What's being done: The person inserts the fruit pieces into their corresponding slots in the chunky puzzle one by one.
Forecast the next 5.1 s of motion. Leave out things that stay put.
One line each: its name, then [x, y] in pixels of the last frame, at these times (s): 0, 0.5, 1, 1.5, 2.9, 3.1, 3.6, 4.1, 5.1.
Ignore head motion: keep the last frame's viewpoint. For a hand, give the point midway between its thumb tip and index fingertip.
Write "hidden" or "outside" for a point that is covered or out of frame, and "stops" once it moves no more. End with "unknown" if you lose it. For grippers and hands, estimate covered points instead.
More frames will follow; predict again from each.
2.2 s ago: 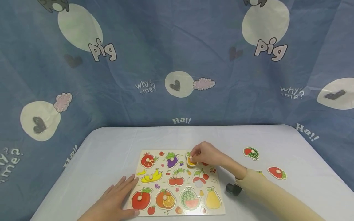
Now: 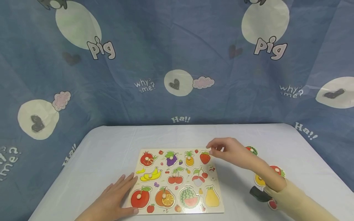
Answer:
yellow pear puzzle piece: [259, 179] [259, 179] [259, 179] [259, 179] [260, 177] [260, 177] [257, 175] [249, 174] [234, 179]
right hand: [203, 151] [222, 155] [239, 159] [245, 168] [253, 178] [253, 178] [250, 176] [242, 174] [228, 180]

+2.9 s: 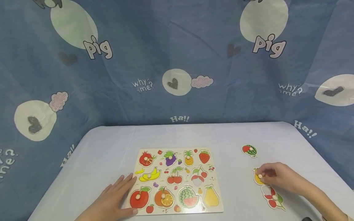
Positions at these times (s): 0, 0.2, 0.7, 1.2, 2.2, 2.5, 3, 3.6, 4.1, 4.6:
yellow pear puzzle piece: [259, 177] [259, 177] [256, 175] [248, 174] [233, 179] [228, 183] [221, 189] [213, 196] stops
right hand: [253, 177] [252, 177] [249, 175] [241, 173] [227, 179] [221, 183] [215, 188] [207, 195] stops

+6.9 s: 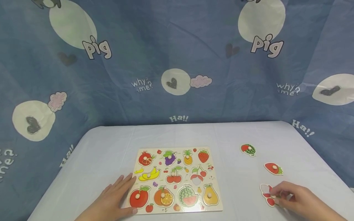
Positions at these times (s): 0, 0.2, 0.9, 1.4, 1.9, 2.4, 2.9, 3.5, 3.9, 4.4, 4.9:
red and white lychee puzzle piece: [269, 195] [269, 195] [269, 195] [265, 192] [258, 182] [244, 177] [232, 172] [220, 170] [214, 167] [204, 172] [198, 176]
right hand: [266, 197] [265, 197] [265, 197] [261, 192] [253, 183] [238, 176] [227, 172] [216, 168] [209, 166] [198, 169] [192, 173]

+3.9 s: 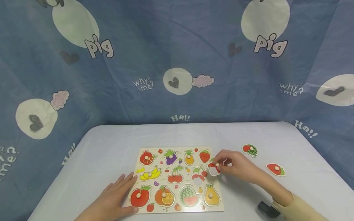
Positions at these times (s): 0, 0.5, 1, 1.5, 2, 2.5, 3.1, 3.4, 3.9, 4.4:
red and white lychee puzzle piece: [215, 168] [205, 172] [199, 176] stops
right hand: [210, 166] [200, 169] [193, 173] [192, 175] [193, 173] [204, 168] [227, 161] [236, 155] [244, 149] [245, 148]

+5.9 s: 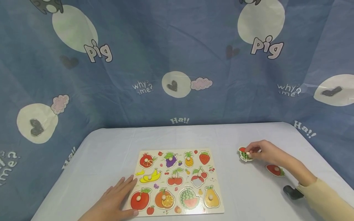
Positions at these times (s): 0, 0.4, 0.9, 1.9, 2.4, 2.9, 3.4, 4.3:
watermelon puzzle piece: [246, 154] [243, 156] [241, 160] [231, 169] [225, 175] [219, 181] [212, 185] [196, 193]
right hand: [241, 154] [239, 156] [236, 160] [227, 170] [220, 176] [213, 182] [207, 185] [192, 193]

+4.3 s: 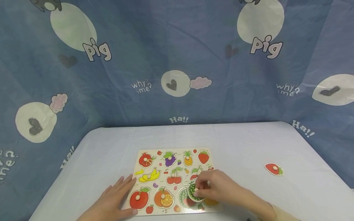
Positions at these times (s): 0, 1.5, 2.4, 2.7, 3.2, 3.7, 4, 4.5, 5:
watermelon puzzle piece: [195, 192] [187, 197] stops
right hand: [191, 192] [182, 198] [181, 198] [181, 198] [185, 190] [198, 180] [212, 172] [236, 165] [256, 160]

